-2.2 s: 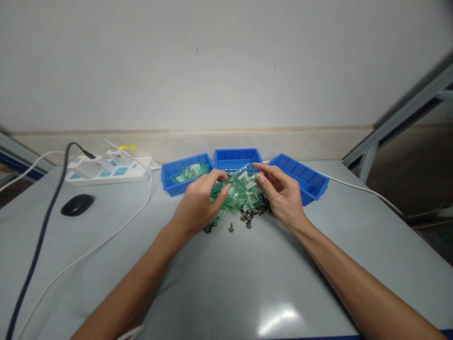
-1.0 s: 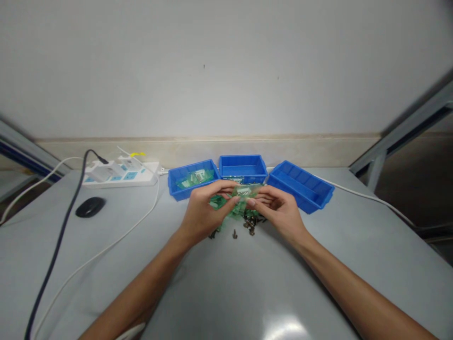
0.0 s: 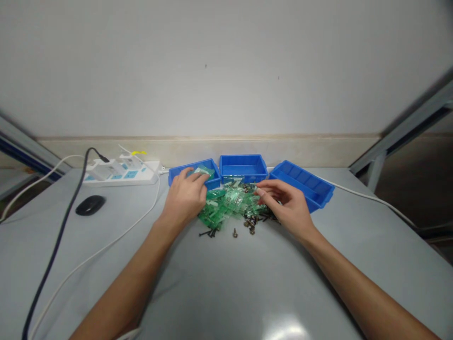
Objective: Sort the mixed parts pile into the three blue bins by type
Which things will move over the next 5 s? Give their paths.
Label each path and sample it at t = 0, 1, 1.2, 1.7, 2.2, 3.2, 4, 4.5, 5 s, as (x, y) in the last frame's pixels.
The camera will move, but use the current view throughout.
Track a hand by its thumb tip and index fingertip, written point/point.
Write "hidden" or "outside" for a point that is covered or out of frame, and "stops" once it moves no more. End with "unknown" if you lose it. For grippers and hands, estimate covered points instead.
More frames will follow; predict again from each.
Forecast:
small green plastic parts bag: (234, 185) (235, 184) (235, 184) (241, 182) (212, 174) (200, 174) stops
left hand: (202, 184)/(210, 177) (223, 198)/(229, 196) (223, 197)/(229, 195) (236, 192)/(230, 173) (207, 177)/(213, 174) (225, 198)/(233, 197) (225, 199)/(233, 197) (227, 200)/(232, 198) (241, 198)/(238, 188)
right hand: (258, 191)/(257, 187) (240, 182)/(238, 178) (242, 181)/(240, 181) (251, 183)/(257, 184) (255, 192)/(254, 192) (252, 205)/(244, 205) (246, 214)/(236, 201) (248, 207)/(240, 205) (250, 198)/(252, 193)

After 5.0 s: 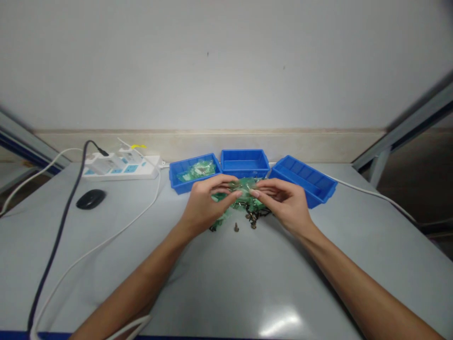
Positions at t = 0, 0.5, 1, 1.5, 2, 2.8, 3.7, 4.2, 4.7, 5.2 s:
small green plastic parts bag: (245, 188) (205, 169) (206, 166) hidden hidden hidden hidden hidden hidden hidden
small green plastic parts bag: hidden (239, 194) (239, 194) (239, 194) (238, 192) (245, 184) (243, 185) (243, 185) (243, 185) (206, 169)
left hand: (243, 192)/(240, 182) (196, 175)/(205, 171) (204, 180)/(211, 172) (215, 181)/(221, 177) (222, 184)/(227, 180) (238, 186)/(231, 178) (232, 185)/(230, 176) (232, 185)/(230, 177) (232, 185)/(231, 176) (198, 173)/(207, 167)
right hand: (252, 192)/(254, 187) (254, 195)/(253, 189) (248, 207)/(244, 194) (246, 207)/(238, 194) (251, 200)/(242, 199) (252, 190)/(257, 190) (253, 188)/(258, 190) (255, 187)/(258, 190) (256, 186)/(259, 190) (248, 194)/(251, 196)

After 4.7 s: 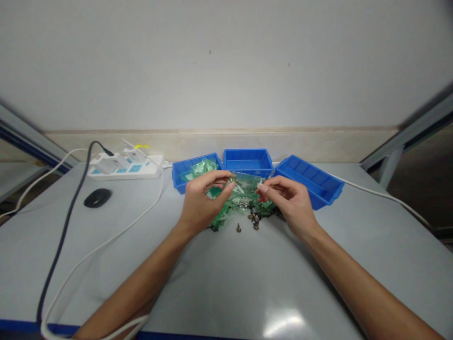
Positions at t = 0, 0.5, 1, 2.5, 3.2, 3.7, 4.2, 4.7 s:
small green plastic parts bag: (245, 186) (208, 169) (206, 168) hidden hidden hidden hidden hidden
small green plastic parts bag: hidden (239, 198) (239, 198) (253, 190) (204, 166) (203, 164) hidden hidden
small green plastic parts bag: hidden hidden hidden hidden (250, 191) (250, 191) (245, 187) (213, 171)
left hand: (234, 185)/(232, 176) (199, 173)/(209, 167) (203, 180)/(207, 179) (255, 202)/(249, 189) (199, 179)/(204, 177) (212, 180)/(218, 176) (240, 192)/(244, 178) (209, 174)/(216, 174)
right hand: (258, 187)/(261, 190) (250, 195)/(253, 197) (251, 193)/(253, 197) (261, 181)/(264, 183) (258, 196)/(254, 188) (261, 196)/(254, 187) (256, 191)/(253, 184) (254, 188)/(254, 181)

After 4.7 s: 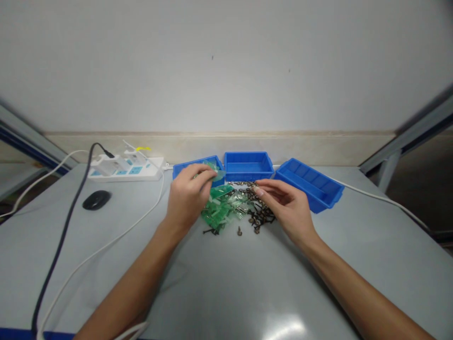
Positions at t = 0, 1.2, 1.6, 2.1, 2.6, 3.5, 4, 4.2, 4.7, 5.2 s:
small green plastic parts bag: (214, 174) (201, 169) hidden hidden hidden hidden hidden hidden hidden hidden
small green plastic parts bag: (234, 202) (239, 198) (240, 189) (206, 171) (206, 170) hidden hidden hidden hidden hidden
small green plastic parts bag: hidden hidden hidden (220, 193) (220, 193) (222, 192) (248, 192) (214, 171) (199, 171) (200, 172)
left hand: (211, 177)/(217, 177) (227, 187)/(230, 184) (247, 195)/(244, 184) (204, 176)/(206, 175) (211, 179)/(207, 182) (217, 190)/(226, 184) (242, 197)/(244, 187) (212, 173)/(217, 170) (201, 178)/(195, 176) (220, 198)/(231, 193)
right hand: (256, 191)/(255, 184) (249, 203)/(246, 193) (252, 199)/(262, 187) (251, 198)/(259, 185) (251, 197)/(258, 185) (252, 196)/(257, 186) (241, 203)/(241, 196) (244, 199)/(244, 187) (247, 196)/(246, 191) (250, 194)/(247, 190)

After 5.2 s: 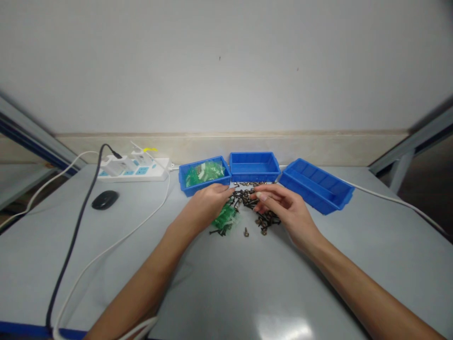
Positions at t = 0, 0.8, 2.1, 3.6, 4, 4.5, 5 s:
small green plastic parts bag: (220, 205) (221, 206) (218, 206) (201, 174) (202, 174) hidden hidden
left hand: (226, 199)/(237, 193) (226, 210)/(233, 197) (221, 194)/(231, 191) (193, 181)/(201, 174) (216, 214)/(232, 207) (218, 224)/(228, 209) (209, 233)/(221, 208)

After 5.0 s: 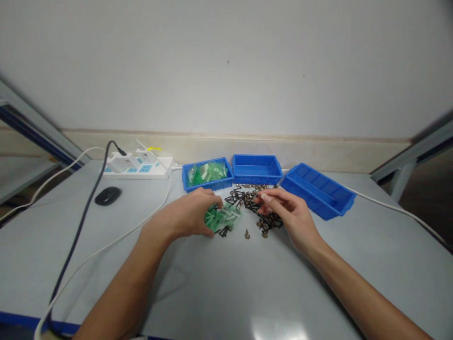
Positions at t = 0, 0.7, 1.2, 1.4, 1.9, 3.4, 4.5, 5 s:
small green plastic parts bag: (215, 218) (219, 214) (226, 192) (243, 196) (232, 179) (205, 174) hidden hidden
small green plastic parts bag: hidden hidden (228, 214) (228, 214) (228, 214) (239, 197) (200, 173) (206, 170)
left hand: (211, 233)/(224, 209) (212, 220)/(225, 215) (222, 190)/(233, 184) (238, 192)/(245, 182) (229, 179)/(232, 177) (233, 200)/(240, 194) (199, 174)/(197, 173) (230, 200)/(225, 196)
right hand: (263, 196)/(259, 195) (262, 196)/(258, 194) (259, 201)/(256, 194) (250, 211)/(250, 189) (257, 201)/(249, 195) (254, 205)/(253, 193) (253, 207)/(249, 206) (260, 199)/(255, 202)

